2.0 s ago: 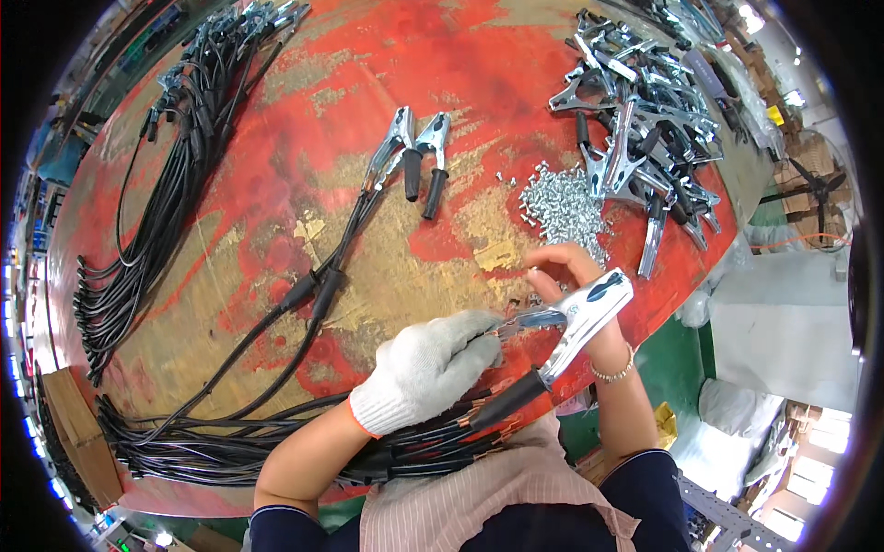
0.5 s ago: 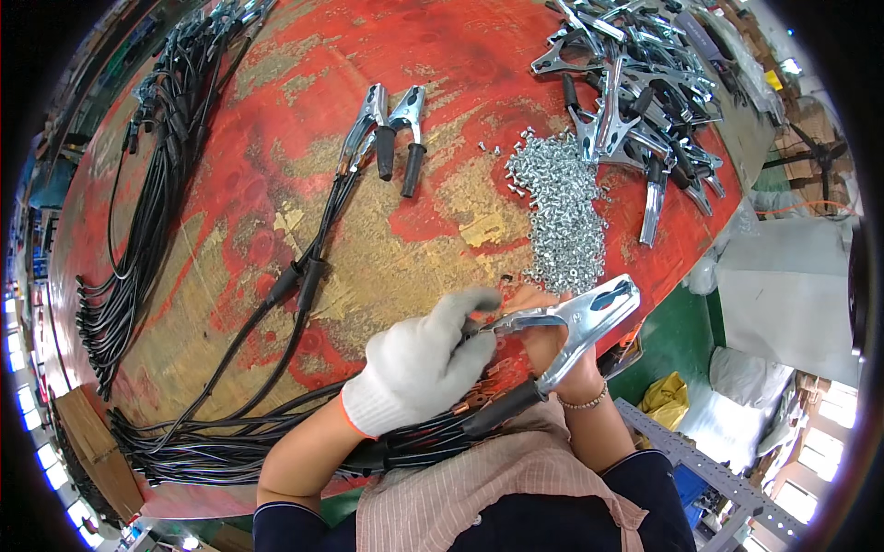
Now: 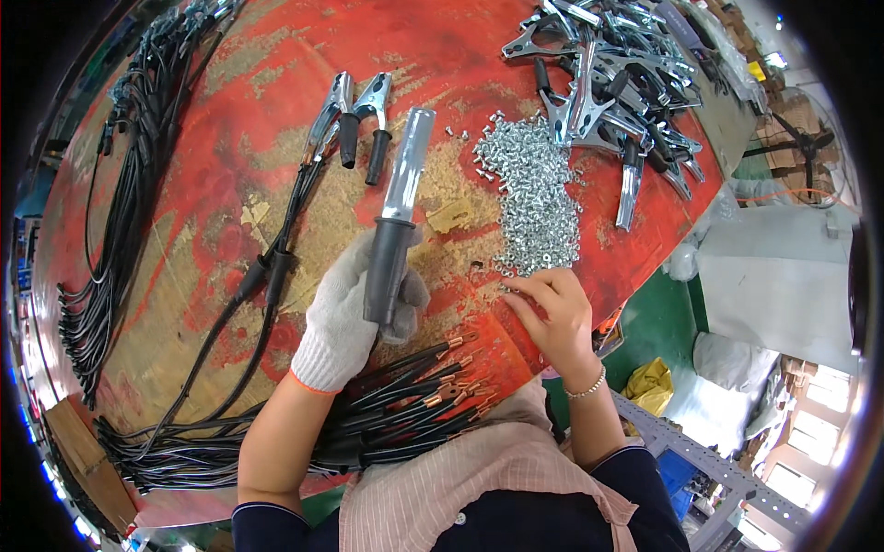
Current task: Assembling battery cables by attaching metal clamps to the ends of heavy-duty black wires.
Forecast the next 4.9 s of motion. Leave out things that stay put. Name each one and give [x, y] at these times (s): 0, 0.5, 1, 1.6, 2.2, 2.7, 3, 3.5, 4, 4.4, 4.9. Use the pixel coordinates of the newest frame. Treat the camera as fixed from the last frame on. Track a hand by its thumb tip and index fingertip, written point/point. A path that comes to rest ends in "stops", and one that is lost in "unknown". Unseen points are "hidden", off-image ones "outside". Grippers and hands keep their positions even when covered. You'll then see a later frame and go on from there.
metal clamp with black grip: [398, 214] [506, 270] [508, 257] [510, 259] [506, 258] [509, 261] [509, 260] [504, 262] [374, 173] [324, 137] [324, 137]
metal clamp with black grip: [583, 105] [583, 105] [583, 105] [583, 105] [583, 105] [583, 105] [583, 105] [583, 105] [583, 105] [583, 97] [620, 172]
black cable with copper lug: [340, 455] [341, 454] [340, 452] [341, 450] [341, 448] [340, 452] [340, 452] [338, 454] [329, 247] [312, 315] [312, 315]
left hand: [388, 255]/[411, 239] [434, 302]/[442, 265] [434, 303]/[438, 266] [436, 304]/[439, 267] [435, 304]/[439, 264] [436, 305]/[436, 265] [430, 303]/[432, 265] [431, 308]/[434, 268] [343, 238]/[336, 206] [282, 215]/[259, 221] [413, 317]/[405, 303]
right hand: [512, 298]/[515, 283] [506, 292]/[511, 286] [459, 287]/[462, 273] [453, 289]/[456, 273] [449, 297]/[453, 275] [461, 306]/[456, 280] [462, 305]/[459, 282] [455, 311]/[453, 280] [539, 199]/[549, 170] [571, 112]/[591, 106] [609, 222]/[580, 177]

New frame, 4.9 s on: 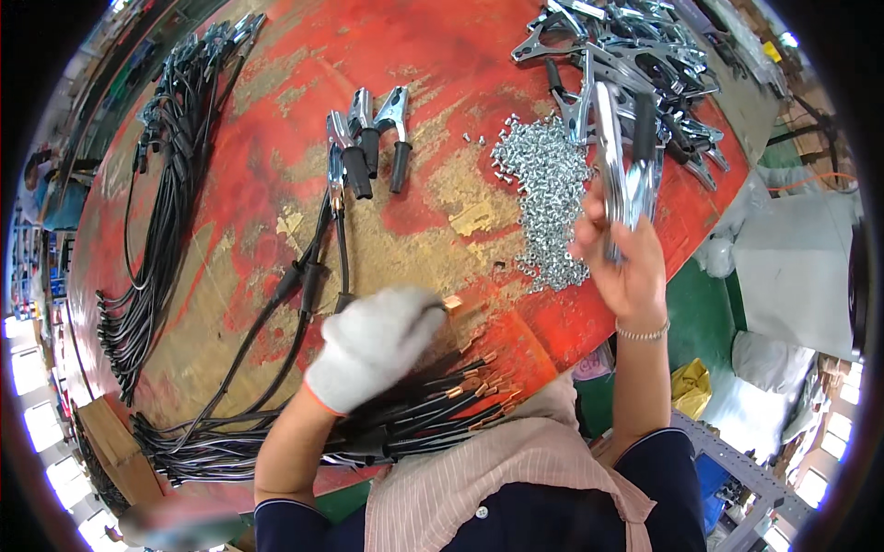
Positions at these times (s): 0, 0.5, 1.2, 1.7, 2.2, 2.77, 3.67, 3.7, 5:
metal clamp with black grip: [624, 166] [572, 222] [556, 318] [546, 324] [546, 328] [536, 280] [536, 294] [537, 298] [452, 246]
black cable with copper lug: [437, 308] [414, 259] [367, 431] [364, 434] [363, 435] [357, 436] [356, 445] [356, 445] [364, 437]
left hand: [436, 315]/[429, 302] [423, 264]/[422, 264] [451, 321]/[444, 314] [469, 330]/[454, 320] [467, 328]/[455, 318] [468, 299]/[470, 283] [462, 308]/[469, 285] [462, 309]/[469, 285] [434, 274]/[445, 254]
right hand: [620, 217]/[592, 174] [598, 269]/[586, 230] [608, 308]/[578, 260] [593, 329]/[570, 272] [587, 334]/[571, 278] [510, 149]/[509, 142] [463, 155]/[472, 154] [465, 166]/[474, 167] [535, 300]/[538, 292]

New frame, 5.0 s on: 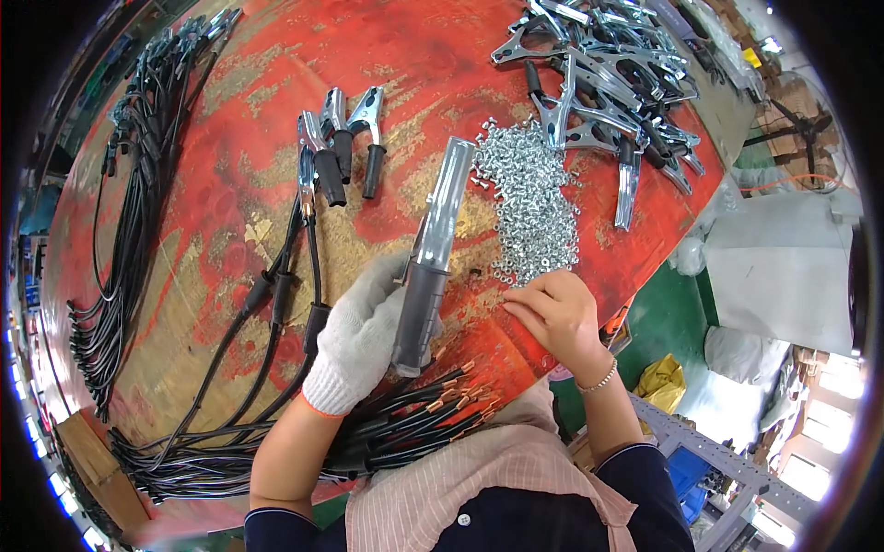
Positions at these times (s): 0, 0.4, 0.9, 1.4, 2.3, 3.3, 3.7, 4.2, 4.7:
metal clamp with black grip: [432, 255] [463, 265] [505, 267] [504, 266] [511, 274] [317, 150] [298, 164] stops
metal clamp with black grip: [554, 109] [554, 109] [554, 109] [554, 109] [554, 109] [554, 109] [557, 96] [608, 90] [595, 282]
black cable with copper lug: [348, 455] [349, 452] [339, 460] [339, 459] [342, 458] [305, 323] [301, 357] stops
black cable with copper lug: hidden hidden hidden hidden hidden hidden hidden [414, 350] [426, 284]
left hand: [412, 284]/[422, 261] [420, 306]/[428, 277] [436, 319]/[437, 279] [435, 316]/[435, 278] [438, 323]/[441, 281] [298, 214]/[285, 188] [345, 304]/[337, 287] [407, 365]/[402, 349] [428, 296]/[433, 295]
right hand: [513, 306]/[516, 298] [513, 305]/[518, 296] [459, 298]/[462, 281] [454, 298]/[460, 281] [463, 317]/[460, 294] [573, 178]/[575, 153] [539, 120]/[556, 106] [621, 133]/[613, 110] [638, 272]/[608, 236]

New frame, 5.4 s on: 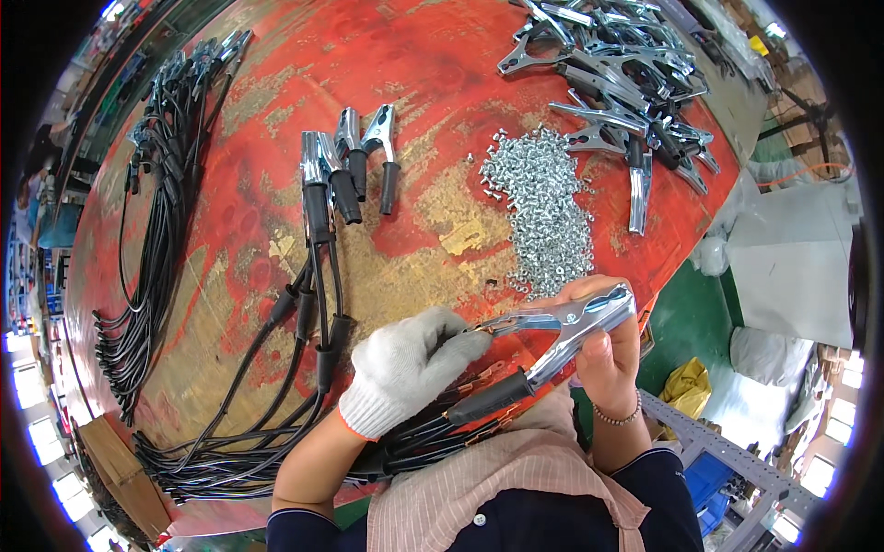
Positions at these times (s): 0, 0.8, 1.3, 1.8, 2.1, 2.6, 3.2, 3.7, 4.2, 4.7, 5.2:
metal clamp with black grip: [564, 338] [551, 321] [534, 313] [549, 335] [550, 339] [539, 316] [483, 278] [520, 285] stops
left hand: [480, 341]/[460, 338] [469, 325]/[467, 314] [462, 328]/[464, 320] [467, 346]/[475, 342] [469, 350]/[477, 340] [455, 334]/[466, 297] [438, 311]/[454, 292] [457, 328]/[464, 299] stops
right hand: [595, 342]/[574, 290] [597, 286]/[559, 257] [490, 197]/[500, 190] [499, 307]/[495, 290] [502, 331]/[495, 316] [543, 302]/[539, 284] [524, 298]/[524, 288] [480, 311]/[482, 298] [471, 320]/[473, 302] [471, 316]/[473, 305] [479, 330]/[475, 314]

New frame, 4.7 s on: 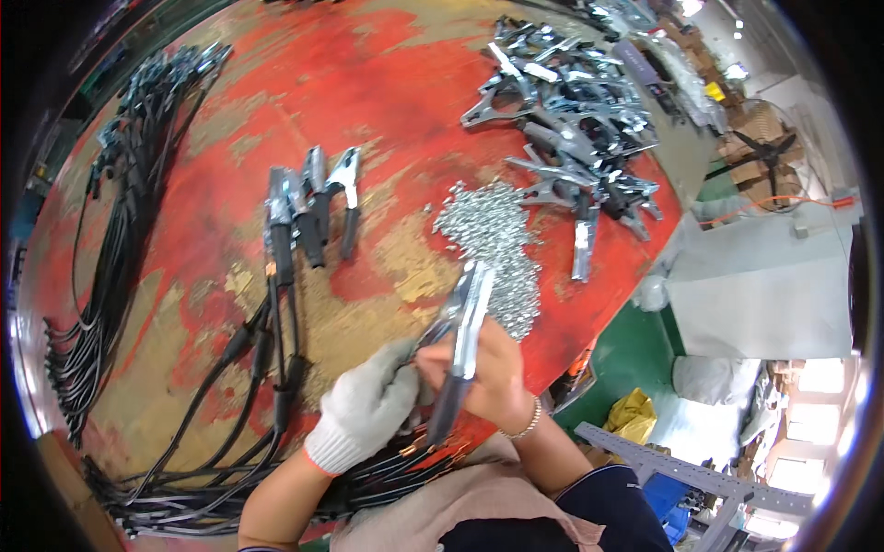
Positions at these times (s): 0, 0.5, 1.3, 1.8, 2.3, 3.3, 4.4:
metal clamp with black grip: [464, 338] [470, 334] [336, 223] [310, 189] stops
metal clamp with black grip: [584, 235] [584, 235] [584, 235] [581, 235] [628, 284] [546, 313] [515, 369]
black cable with copper lug: [338, 490] [329, 501] [270, 284] [229, 368] stops
black cable with copper lug: hidden hidden hidden hidden hidden [377, 337] [278, 452]
left hand: [408, 373]/[413, 348] [409, 373]/[414, 345] [281, 294]/[269, 242] [299, 335]/[253, 278] [284, 300]/[263, 251] [389, 347]/[386, 342] [428, 377]/[413, 380]
right hand: [424, 361]/[427, 352] [433, 375]/[430, 360] [455, 348]/[458, 338] [572, 264]/[590, 247] [632, 302]/[623, 293] [597, 321]/[565, 288] [550, 362]/[518, 323]

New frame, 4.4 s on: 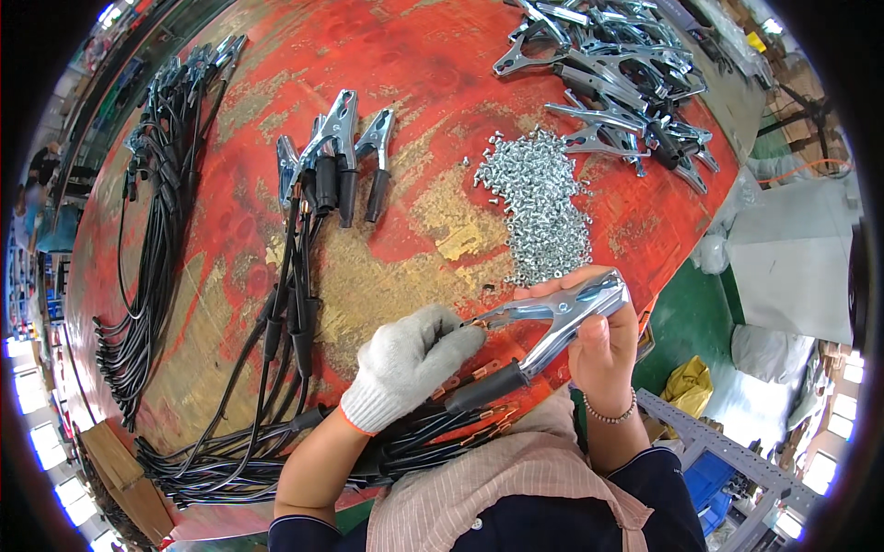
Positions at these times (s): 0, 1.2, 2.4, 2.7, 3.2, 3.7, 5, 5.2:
metal clamp with black grip: [555, 331] [550, 322] [452, 265] [444, 263] [518, 285] stops
black cable with copper lug: [315, 418] [368, 465] stops
left hand: [472, 338]/[457, 342] [481, 346]/[486, 333] [433, 304]/[449, 277] [431, 306]/[447, 278] [461, 331]/[463, 290] stops
right hand: [596, 323]/[564, 280] [503, 292]/[502, 269] [531, 309]/[532, 297] [524, 305]/[529, 296] [495, 312]/[496, 297] [485, 311]/[486, 296] stops

